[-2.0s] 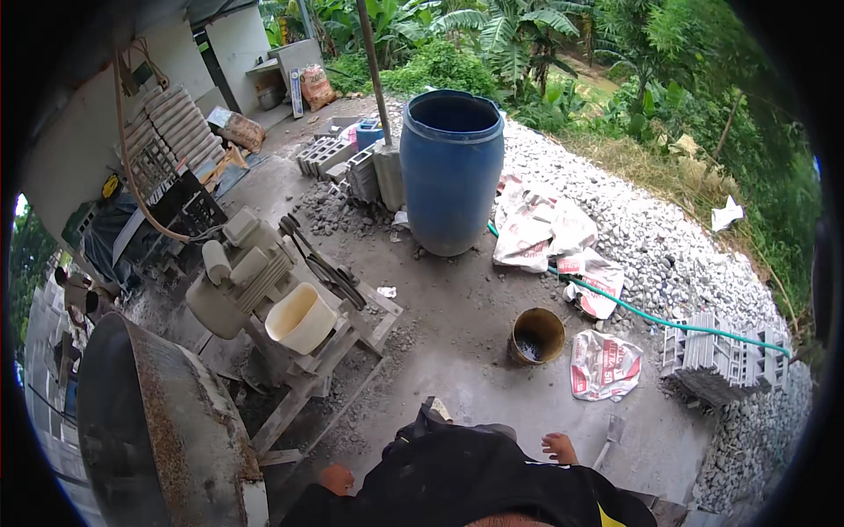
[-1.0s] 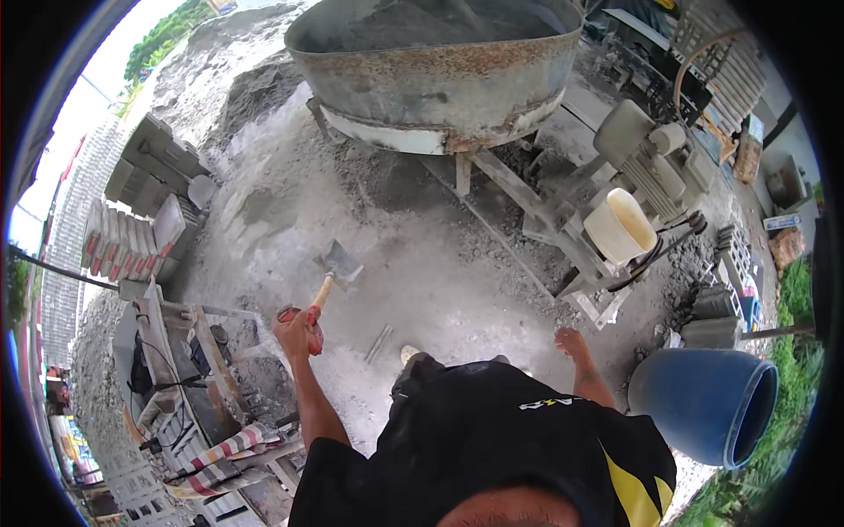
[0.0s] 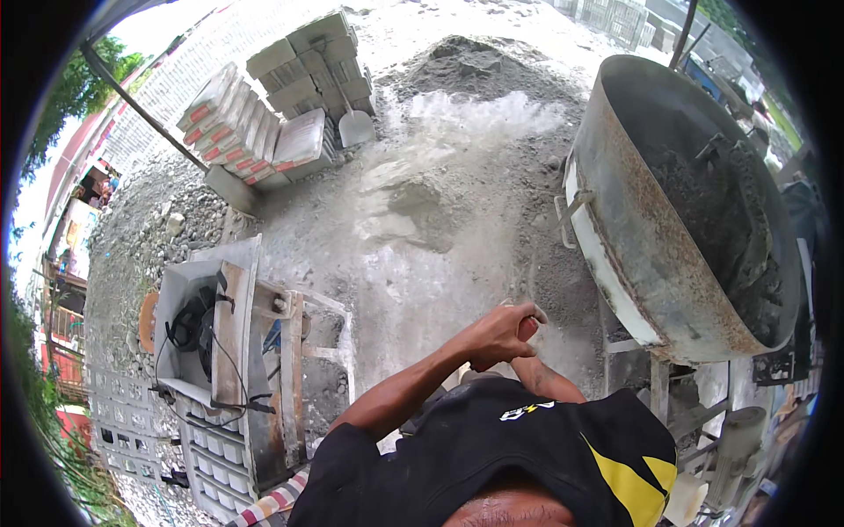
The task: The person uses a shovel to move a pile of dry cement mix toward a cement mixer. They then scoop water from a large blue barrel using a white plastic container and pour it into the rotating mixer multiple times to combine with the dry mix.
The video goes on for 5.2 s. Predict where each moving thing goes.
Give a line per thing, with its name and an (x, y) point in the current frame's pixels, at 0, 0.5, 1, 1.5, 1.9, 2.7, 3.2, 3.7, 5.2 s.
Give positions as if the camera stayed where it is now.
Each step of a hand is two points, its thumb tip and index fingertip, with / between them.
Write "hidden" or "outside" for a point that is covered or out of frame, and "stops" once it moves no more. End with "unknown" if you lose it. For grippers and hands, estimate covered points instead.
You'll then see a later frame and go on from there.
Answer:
shovel with wooden shaft and red D-handle: (527, 328) (467, 130) (440, 80) (441, 28) (422, 44) (401, 94) (411, 79) (430, 56) (418, 68)
left hand: (530, 351)/(537, 318) (468, 165)/(471, 137) (437, 95)/(439, 92) (434, 32)/(430, 30) (392, 23)/(386, 25) (370, 93)/(368, 92) (379, 80)/(376, 81) (368, 60)/(366, 61) (371, 65)/(369, 65)
right hand: (491, 301)/(468, 316) (478, 129)/(464, 149) (535, 159)/(536, 170) (486, 76)/(488, 87) (438, 58)/(439, 62) (403, 99)/(404, 99) (414, 85)/(414, 86) (441, 57)/(442, 58) (423, 77)/(424, 77)

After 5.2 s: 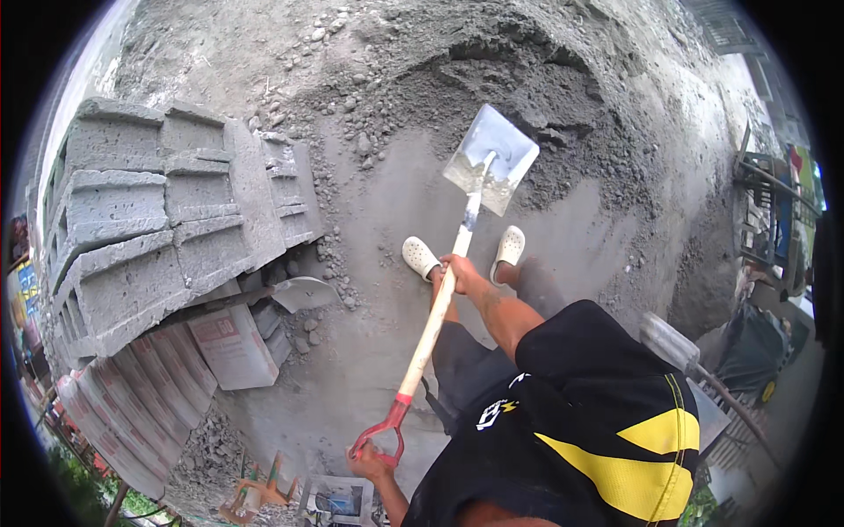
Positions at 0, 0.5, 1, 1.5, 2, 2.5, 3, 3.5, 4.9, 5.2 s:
shovel with wooden shaft and red D-handle: (444, 292) (472, 195) (515, 214) (560, 261) (719, 448) (685, 382) (419, 328) (453, 217) (665, 452) (646, 356)
left hand: (365, 442)/(360, 445) (385, 328)/(376, 330) (438, 359)/(431, 362) (385, 322)/(381, 316) (712, 411)/(718, 403) (587, 346)/(588, 338) (352, 448)/(344, 442) (393, 312)/(388, 316) (617, 427)/(619, 423) (498, 389)/(493, 382)
right hand: (444, 259)/(447, 263) (465, 175)/(466, 178) (506, 189)/(506, 191) (576, 232)/(576, 237) (726, 442)/(723, 434) (710, 377)/(699, 373) (421, 291)/(421, 295) (453, 190)/(453, 191) (684, 447)/(678, 439) (673, 328)/(663, 332)

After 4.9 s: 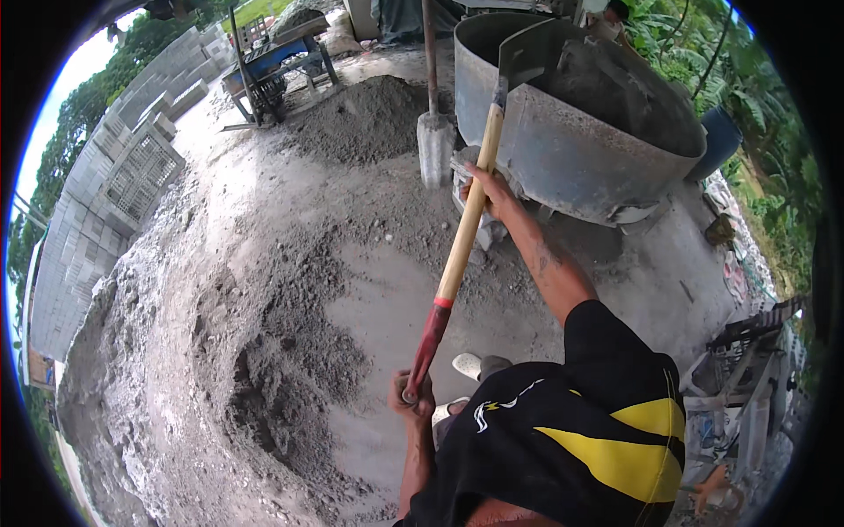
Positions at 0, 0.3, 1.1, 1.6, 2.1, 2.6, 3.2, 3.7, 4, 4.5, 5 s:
shovel with wooden shaft and red D-handle: (471, 217) (376, 327) (410, 473) (368, 407) (320, 343) (409, 118) (387, 389) (397, 378) (365, 356) (354, 343) (382, 139)
left hand: (424, 374)/(415, 380) (418, 479)/(414, 481) outside (432, 472)/(433, 476) (343, 474)/(340, 477) (345, 223)/(331, 222) (460, 492)/(458, 497) (467, 429)/(467, 432) (423, 400)/(423, 403) (417, 448)/(414, 451) (339, 303)/(328, 310)
right hand: (471, 155)/(472, 165) (348, 294)/(359, 296) (403, 466)/(404, 465) (358, 398)/(359, 398) (307, 314)/(311, 313) (427, 82)/(427, 91) (376, 376)/(380, 374) (389, 377)/(391, 378) (354, 352)/(356, 353) (340, 332)/(342, 331) (388, 86)/(392, 94)

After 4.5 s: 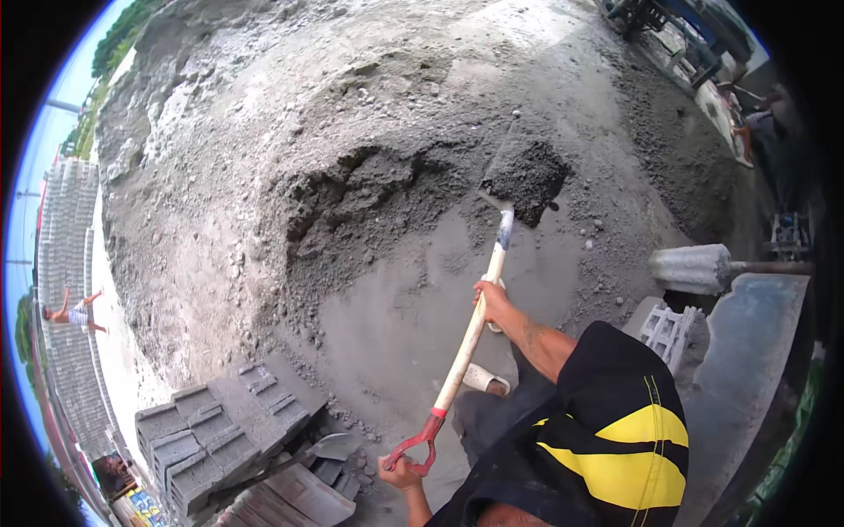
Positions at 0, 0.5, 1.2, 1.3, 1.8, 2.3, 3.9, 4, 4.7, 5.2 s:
shovel with wooden shaft and red D-handle: (476, 323) (742, 392) (531, 356) (497, 373) (460, 269) (489, 284) (488, 399) (485, 404) (510, 239) (545, 277)
left hand: (402, 458)/(398, 457) (558, 460)/(545, 456) (444, 478)/(440, 479) (453, 503)/(450, 504) (452, 378)/(448, 384) (491, 390)/(490, 394) (472, 519)/(470, 521) (473, 525)/(470, 526) (505, 328)/(503, 330) (475, 422)/(472, 424)
right hand: (476, 284)/(479, 286) (785, 323)/(777, 326) (533, 301)/(538, 307) (491, 343)/(495, 345) (451, 253)/(453, 254) (477, 255)/(478, 256) (483, 369)/(487, 371) (479, 381)/(482, 382) (498, 218)/(499, 219) (534, 250)/(538, 251)

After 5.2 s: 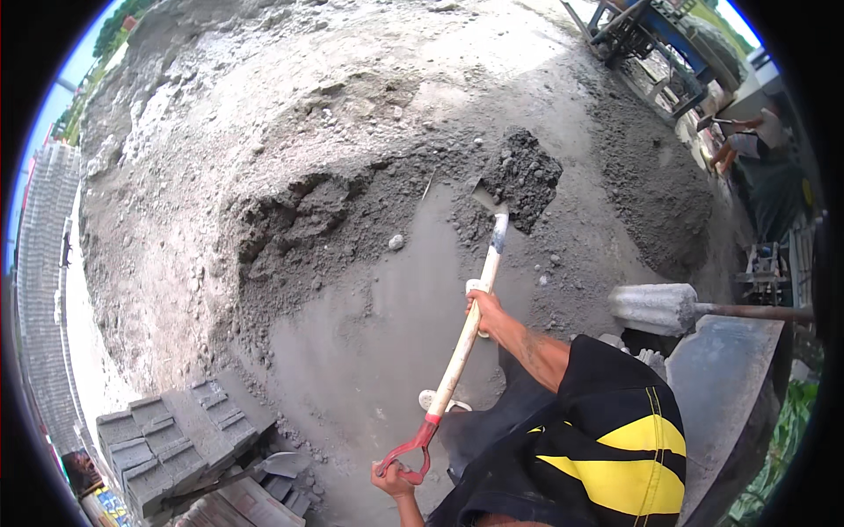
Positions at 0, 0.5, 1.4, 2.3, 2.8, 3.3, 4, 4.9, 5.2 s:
shovel with wooden shaft and red D-handle: (472, 323) (741, 459) (443, 416) (488, 247) (582, 335) (711, 481) (418, 399) (221, 284) (237, 285)
left hand: (395, 463)/(392, 465) outside outside (471, 363)/(465, 365) (403, 451)/(401, 449) outside outside (188, 331)/(188, 332) (229, 339)/(230, 344)
right hand: (466, 292)/(470, 293) (775, 379)/(769, 377) (436, 392)/(439, 393) (478, 223)/(481, 223) (608, 286)/(606, 293) (743, 439)/(740, 430) (414, 296)/(426, 303) (242, 289)/(246, 293) (252, 291)/(268, 301)

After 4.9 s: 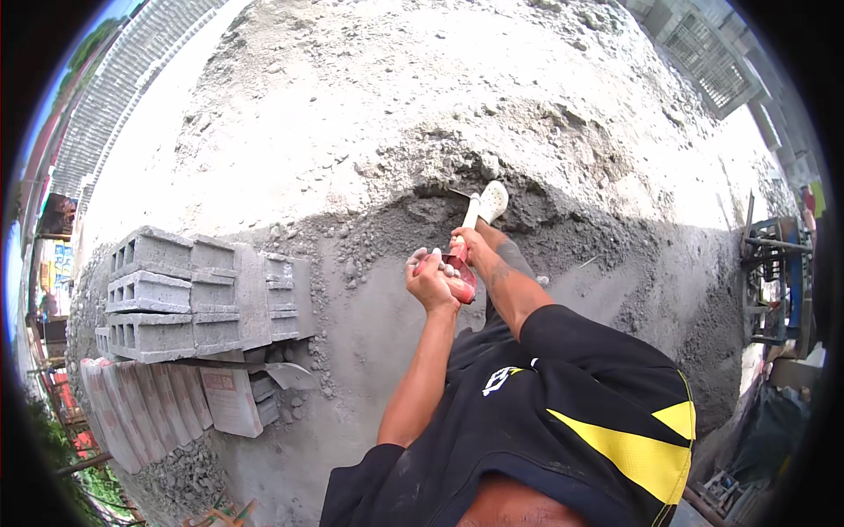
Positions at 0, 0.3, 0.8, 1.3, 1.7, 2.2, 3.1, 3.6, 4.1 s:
shovel with wooden shaft and red D-handle: (466, 231) (460, 236) (438, 238) (437, 235) (429, 257) (453, 292) outside (560, 478) (388, 415)
left hand: (433, 255)/(421, 252) (426, 277)/(413, 277) (369, 301)/(367, 301) (346, 292)/(339, 293) (327, 338)/(323, 339) (294, 346)/(290, 343) outside (426, 472)/(430, 455) (315, 510)/(308, 502)
right hand: (452, 238)/(452, 244) (463, 249)/(459, 264) (551, 238)/(552, 248) (457, 214)/(458, 223) (441, 237)/(441, 239) (472, 269)/(472, 272) outside (607, 450)/(600, 456) (396, 361)/(399, 365)

